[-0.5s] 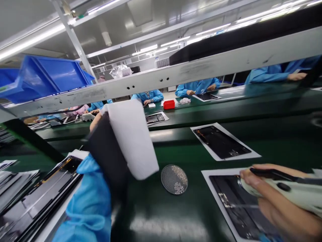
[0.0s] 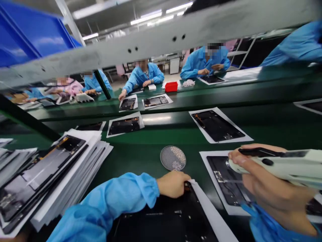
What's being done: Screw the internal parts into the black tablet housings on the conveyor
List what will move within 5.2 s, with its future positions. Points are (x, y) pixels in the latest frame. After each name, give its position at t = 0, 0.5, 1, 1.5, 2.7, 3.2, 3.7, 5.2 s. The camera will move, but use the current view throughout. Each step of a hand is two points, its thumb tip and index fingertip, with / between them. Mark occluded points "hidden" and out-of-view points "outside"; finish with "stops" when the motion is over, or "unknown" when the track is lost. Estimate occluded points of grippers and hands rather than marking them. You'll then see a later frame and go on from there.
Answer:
white electric screwdriver: (279, 166) (208, 147) (196, 149) (191, 149) (172, 163) (174, 164) (174, 164) (185, 167)
black tablet housing on white sheet: (164, 215) (172, 219) (172, 215) stops
left hand: (184, 188)/(190, 188) (163, 191)/(166, 188) (169, 183)/(171, 187) (170, 187)/(170, 193) (176, 186)/(177, 186) (176, 185)/(178, 188) (177, 186)/(178, 189) (175, 194)/(174, 196)
right hand: (233, 152)/(245, 150) (183, 153)/(186, 147) (178, 156)/(179, 149) (176, 155)/(177, 150) (169, 166)/(169, 157) (170, 167)/(170, 158) (169, 167)/(170, 159) (176, 173)/(173, 161)

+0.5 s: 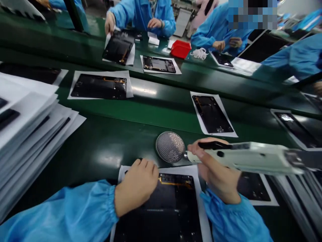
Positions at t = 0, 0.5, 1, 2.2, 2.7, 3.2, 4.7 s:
white electric screwdriver: (252, 158) (224, 152) (219, 152) (203, 181) (204, 182) (203, 181) (216, 185)
left hand: (149, 178)/(153, 175) (162, 175)/(162, 177) (161, 178)/(159, 182) (170, 179)/(169, 178) (170, 178)/(169, 179) (170, 179)/(169, 181) (165, 185)/(162, 185)
right hand: (198, 151)/(203, 144) (184, 149)/(189, 142) (183, 149)/(187, 143) (187, 178)/(195, 166) (187, 177)/(193, 167) (186, 178)/(193, 168) (186, 179)/(189, 165)

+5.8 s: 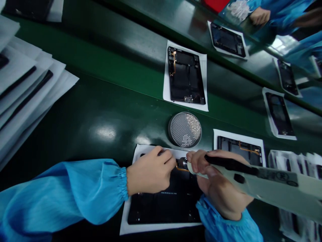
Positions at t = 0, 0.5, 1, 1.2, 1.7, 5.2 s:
white electric screwdriver: (256, 180) (252, 180) (277, 173) (275, 157) (267, 154) hidden
left hand: (173, 172)/(168, 168) (172, 171)/(166, 168) (175, 172)/(174, 163) stops
right hand: (204, 165)/(214, 156) (200, 165)/(209, 157) (224, 156)/(236, 147) (219, 142)/(227, 134) (212, 141)/(221, 134) unknown

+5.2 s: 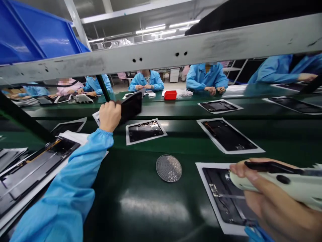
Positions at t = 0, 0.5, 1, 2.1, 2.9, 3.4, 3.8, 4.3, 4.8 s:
white electric screwdriver: hidden hidden (204, 165) (191, 163) (189, 175) (181, 177) (179, 178) (179, 178) (188, 167)
black tablet housing on white sheet: (123, 110) (149, 201) (173, 239) (167, 238) stops
left hand: (116, 109)/(118, 105) (150, 178)/(152, 180) (161, 199)/(164, 199) (163, 197)/(162, 202) (166, 198)/(166, 199) (167, 206)/(165, 207) (168, 209)/(166, 210) (167, 208)/(164, 210) (166, 206)/(169, 204)

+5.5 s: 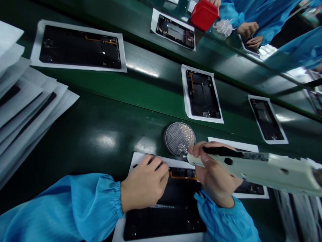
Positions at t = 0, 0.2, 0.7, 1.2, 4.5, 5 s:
white electric screwdriver: (254, 168) (255, 168) (255, 168) (248, 191) hidden hidden
black tablet housing on white sheet: (203, 94) (203, 94) (203, 94) (203, 94) (162, 78) (206, 90)
left hand: (167, 179)/(168, 171) (167, 179)/(168, 171) (167, 179)/(168, 171) (165, 177)/(164, 173) (142, 75)/(138, 76) (204, 93)/(199, 93)
right hand: (203, 153)/(208, 147) (203, 154)/(209, 146) (201, 154)/(208, 147) (201, 176)/(209, 166) unknown

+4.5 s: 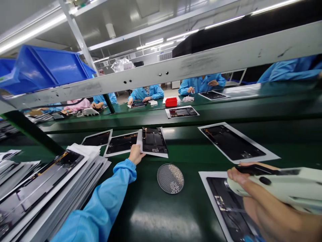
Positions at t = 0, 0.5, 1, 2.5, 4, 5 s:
white electric screwdriver: hidden hidden hidden (186, 174) (173, 210) (171, 211)
black tablet housing on white sheet: (154, 141) (177, 141) outside outside stops
left hand: (144, 143)/(143, 143) (176, 143)/(176, 143) (143, 239)/(164, 230) (167, 238)/(167, 239) outside outside

